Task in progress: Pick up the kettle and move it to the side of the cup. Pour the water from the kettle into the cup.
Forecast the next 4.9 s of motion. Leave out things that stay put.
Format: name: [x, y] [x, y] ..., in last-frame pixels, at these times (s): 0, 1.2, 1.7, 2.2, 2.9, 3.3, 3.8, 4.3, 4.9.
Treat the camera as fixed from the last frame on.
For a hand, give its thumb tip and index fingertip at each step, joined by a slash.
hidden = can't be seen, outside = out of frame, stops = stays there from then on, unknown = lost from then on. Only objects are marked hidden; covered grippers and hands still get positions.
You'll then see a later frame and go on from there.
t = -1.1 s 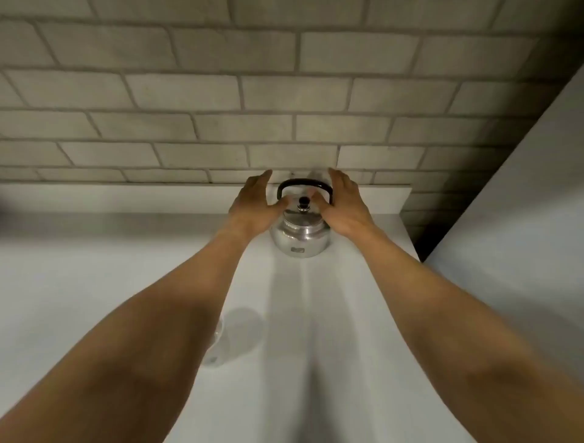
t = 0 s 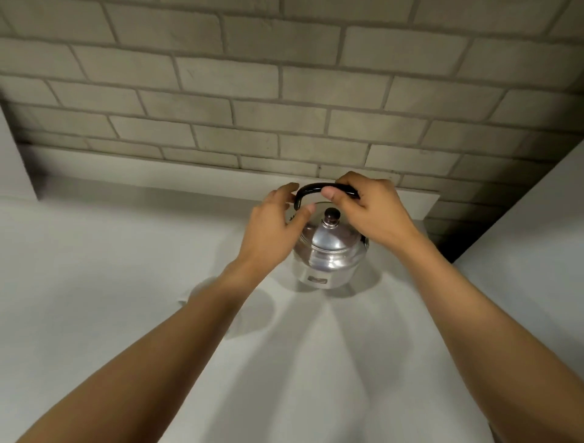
silver kettle with black handle: [328, 242] [307, 324] [309, 314] [313, 310] [318, 304] [318, 305] [320, 301] [319, 299] [318, 293]
left hand: [311, 204]/[300, 187] [291, 345]/[282, 293] [284, 325]/[271, 281] [281, 320]/[267, 280] [283, 316]/[266, 275] [283, 318]/[265, 274] [282, 314]/[266, 272] [280, 313]/[266, 270] [279, 307]/[265, 266]
right hand: [327, 186]/[333, 193] [258, 261]/[278, 259] [218, 257]/[240, 247] [205, 262]/[222, 249] [197, 260]/[223, 248] [195, 260]/[222, 248] [191, 258]/[221, 244] [194, 257]/[222, 245] [194, 253]/[225, 243]

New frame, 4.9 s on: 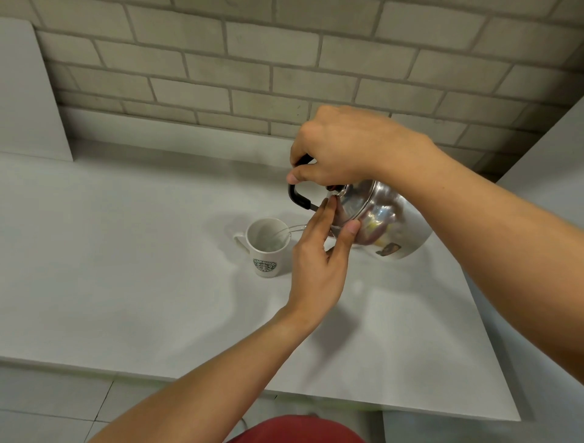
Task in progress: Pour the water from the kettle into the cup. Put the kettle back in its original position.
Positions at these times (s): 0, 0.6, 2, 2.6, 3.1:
silver kettle with black handle: [377, 211] [376, 212] [366, 210] [352, 180] [343, 172]
left hand: [351, 218]/[331, 193] [348, 221]/[330, 196] [349, 163]/[354, 154] [332, 144]/[342, 128] [328, 146]/[336, 135]
right hand: [284, 175]/[302, 171] [285, 173]/[300, 170] [406, 172]/[401, 155] [384, 154]/[377, 137] [368, 156]/[362, 139]

